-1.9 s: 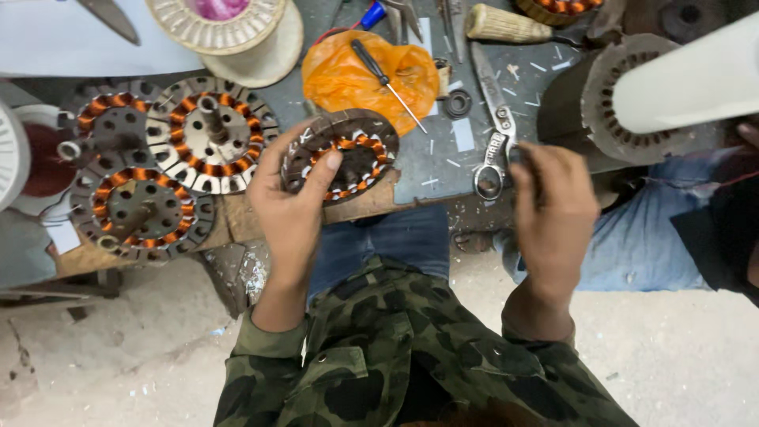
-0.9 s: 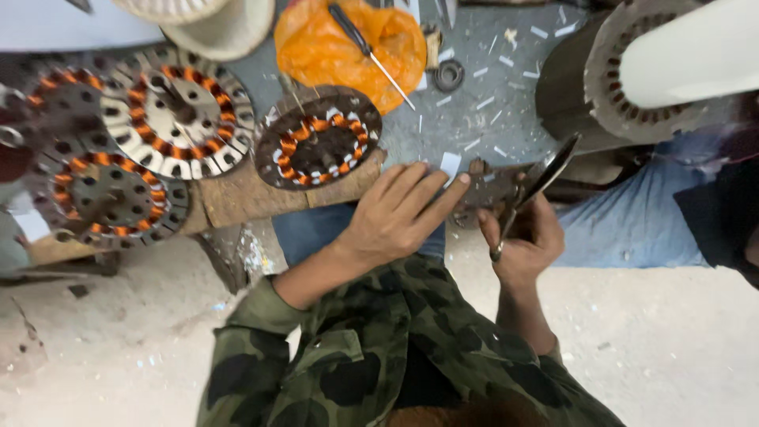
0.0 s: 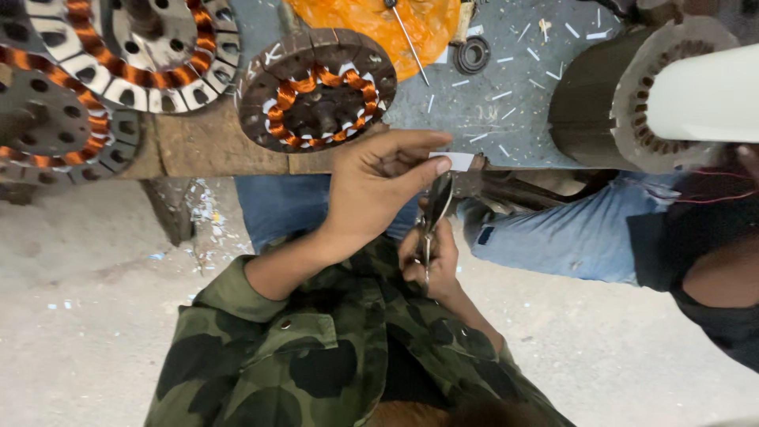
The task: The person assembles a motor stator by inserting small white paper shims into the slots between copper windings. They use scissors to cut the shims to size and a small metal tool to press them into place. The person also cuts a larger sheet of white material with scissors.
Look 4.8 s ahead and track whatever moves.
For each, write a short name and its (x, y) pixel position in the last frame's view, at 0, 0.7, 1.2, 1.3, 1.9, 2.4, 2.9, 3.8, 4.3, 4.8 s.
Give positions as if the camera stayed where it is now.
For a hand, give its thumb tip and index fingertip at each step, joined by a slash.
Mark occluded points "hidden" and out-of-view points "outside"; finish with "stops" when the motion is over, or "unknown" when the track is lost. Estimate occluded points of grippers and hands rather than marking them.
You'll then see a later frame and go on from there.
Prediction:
dark stator with copper windings and white lettering: (317, 93) (317, 93) (317, 93) (317, 93) (317, 93) (317, 93) (317, 93) (331, 125) (344, 146) (354, 148)
large steel scissors: (432, 219) (440, 205) (441, 210) (438, 209) (441, 203) (524, 133) (510, 88) stops
small white paper shim: (451, 161) (446, 145) (445, 147) (445, 148) (446, 148) (426, 178) (406, 185) (393, 177) (365, 170) (380, 171)
left hand: (440, 166)/(444, 139) (446, 156)/(450, 130) (446, 155)/(450, 105) (441, 159)/(445, 113) (445, 156)/(449, 113) (421, 183)/(429, 158) (397, 190)/(402, 158) (332, 157)/(313, 96) (344, 181)/(333, 128) (352, 181)/(346, 129)
right hand: (406, 274)/(427, 201) (410, 240)/(434, 183) (408, 253)/(437, 185) (403, 254)/(434, 184) (408, 237)/(435, 182) (478, 174)/(557, 119) (464, 162)/(477, 135) (398, 181)/(406, 182) (382, 176)/(372, 174) (381, 179)/(387, 179)

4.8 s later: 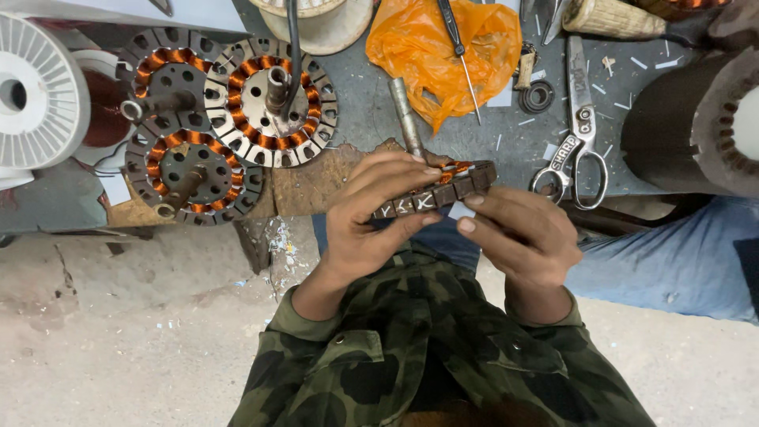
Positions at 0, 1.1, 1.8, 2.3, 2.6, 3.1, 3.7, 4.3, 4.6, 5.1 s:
dark stator with copper windings and white lettering: (434, 191) (437, 200) (438, 199) (437, 202) (439, 204) (440, 194) (434, 195) (443, 238) (448, 240) (443, 204)
left hand: (434, 220)/(429, 176) (432, 221)/(440, 185) (439, 220)/(442, 182) (439, 224)/(441, 184) (437, 225)/(440, 186) (440, 217)/(441, 178) (439, 222)/(439, 178) (447, 257)/(442, 219) (442, 264)/(442, 226) (452, 234)/(442, 180)
right hand: (459, 216)/(466, 218) (467, 219)/(469, 220) (457, 228)/(456, 220) (473, 235)/(462, 217) (476, 243)/(464, 216) (478, 233)/(467, 204) (466, 216)/(475, 196) (457, 237)/(468, 216) (460, 230)/(466, 221) (458, 215)/(479, 218)

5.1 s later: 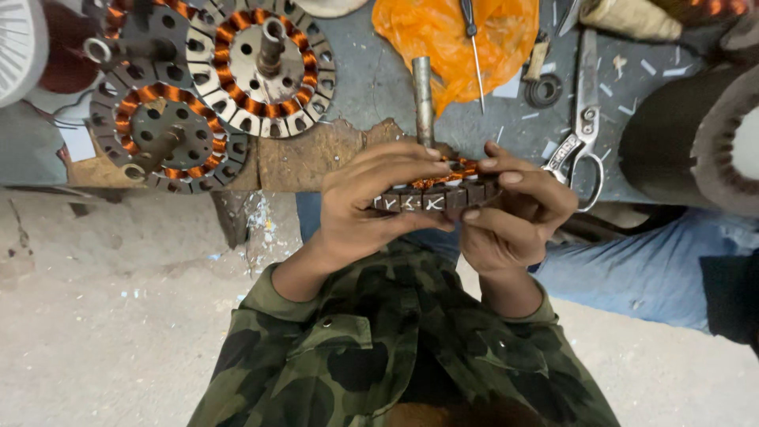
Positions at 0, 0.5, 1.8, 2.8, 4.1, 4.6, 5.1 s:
dark stator with copper windings and white lettering: (435, 192) (436, 171) (406, 159) (404, 157) (390, 125) stops
large steel scissors: (586, 128) (586, 128) (586, 128) (586, 128) (586, 128) (586, 128) (601, 137)
black-handled screwdriver: (472, 36) (472, 36) (589, 192) (591, 181) (600, 61) stops
long white paper strip: (508, 85) (508, 85) (508, 85) (508, 85) (508, 85) (508, 85) (496, 125)
left hand: (441, 223)/(438, 166) (440, 200)/(428, 143) (423, 187)/(417, 125) (421, 174)/(415, 133) (385, 132)/(333, 82) (447, 210)/(452, 201) (468, 200)/(499, 171)
right hand: (449, 204)/(471, 209) (454, 173)/(469, 175) (549, 170)/(597, 146) (544, 169)/(600, 152) (485, 137)/(505, 103) (478, 140)/(501, 103) (552, 186)/(581, 149)

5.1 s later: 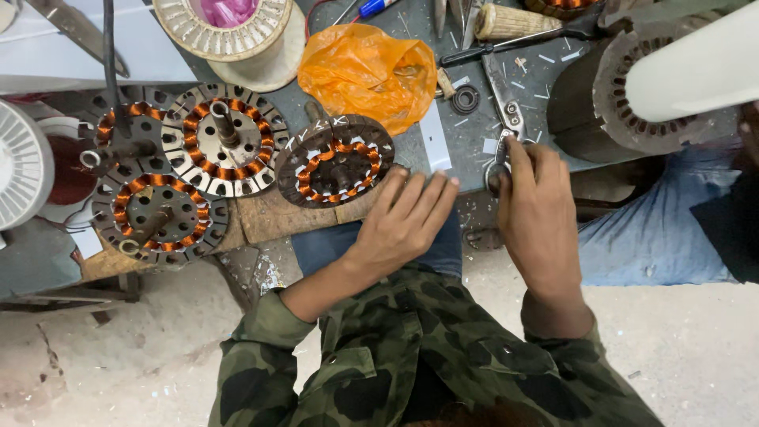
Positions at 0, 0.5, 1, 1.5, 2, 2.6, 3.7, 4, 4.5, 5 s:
large steel scissors: (510, 121) (548, 159) (529, 256) (477, 216) (487, 203) (482, 221) (482, 217) (486, 215) stops
long white paper strip: (434, 136) (440, 152) (493, 150) (504, 165) (488, 125) stops
small white paper shim: hidden hidden hidden hidden (465, 163) (477, 180) (472, 181) stops
left hand: (436, 208)/(453, 175) (435, 220)/(455, 191) (437, 193)/(428, 169) (459, 184)/(449, 155) (471, 172)/(463, 139) (476, 183)/(473, 146) (473, 187)/(465, 144) (474, 189)/(463, 145) stops
right hand: (503, 175)/(514, 137) (551, 215)/(566, 152) (497, 269)/(520, 258) (475, 285)/(475, 205) (463, 246)/(481, 196) (477, 287)/(481, 206) (471, 280)/(478, 213) (457, 262)/(483, 207) (477, 285)/(485, 204) (460, 270)/(486, 204)

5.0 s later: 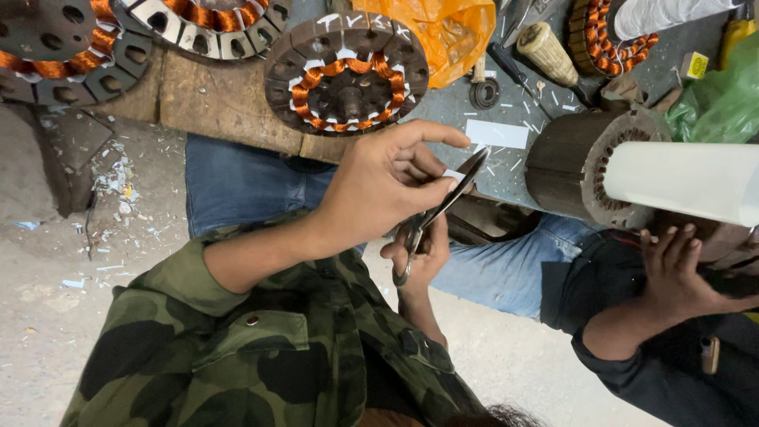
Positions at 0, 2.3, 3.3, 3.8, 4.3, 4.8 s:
dark stator with copper windings and white lettering: (346, 75) (346, 75) (344, 70) (353, 135) (354, 149) (358, 149)
large steel scissors: (432, 216) (502, 125) stops
small white paper shim: (454, 178) (372, 202) (435, 167) (375, 167) (376, 177) (383, 175)
left hand: (453, 184)/(465, 141) (356, 205)/(371, 186) (353, 81)/(351, 16) (348, 171)/(358, 110) (348, 182)/(361, 131) (354, 178)/(370, 132)
right hand: (383, 252)/(424, 199) (509, 278)/(557, 277) (436, 173)/(455, 165) (368, 181)/(381, 181) (372, 189)/(390, 179) (384, 198)/(381, 177)

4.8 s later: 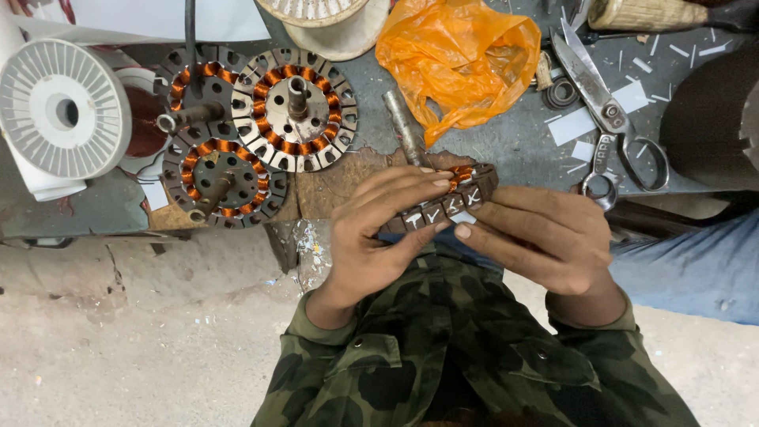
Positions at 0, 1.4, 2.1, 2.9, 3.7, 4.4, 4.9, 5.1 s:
dark stator with copper windings and white lettering: (439, 200) (449, 209) (449, 234) (456, 225) (461, 209) (458, 198) (445, 189) (427, 182)
small white paper shim: (464, 218) hidden hidden hidden hidden hidden (461, 205) (502, 243)
left hand: (443, 224)/(442, 185) (437, 235)/(442, 189) (445, 257)/(432, 211) (454, 256)/(453, 219) (459, 239)/(453, 194) (458, 228)/(448, 186) (446, 214)/(433, 175) (427, 204)/(420, 168)
right hand: (474, 236)/(459, 223) (488, 245)/(463, 217) (449, 245)/(473, 212) (471, 254)/(511, 214) (456, 235)/(492, 211) (459, 220)/(490, 198) (452, 222)/(489, 191) (511, 232)/(524, 225)

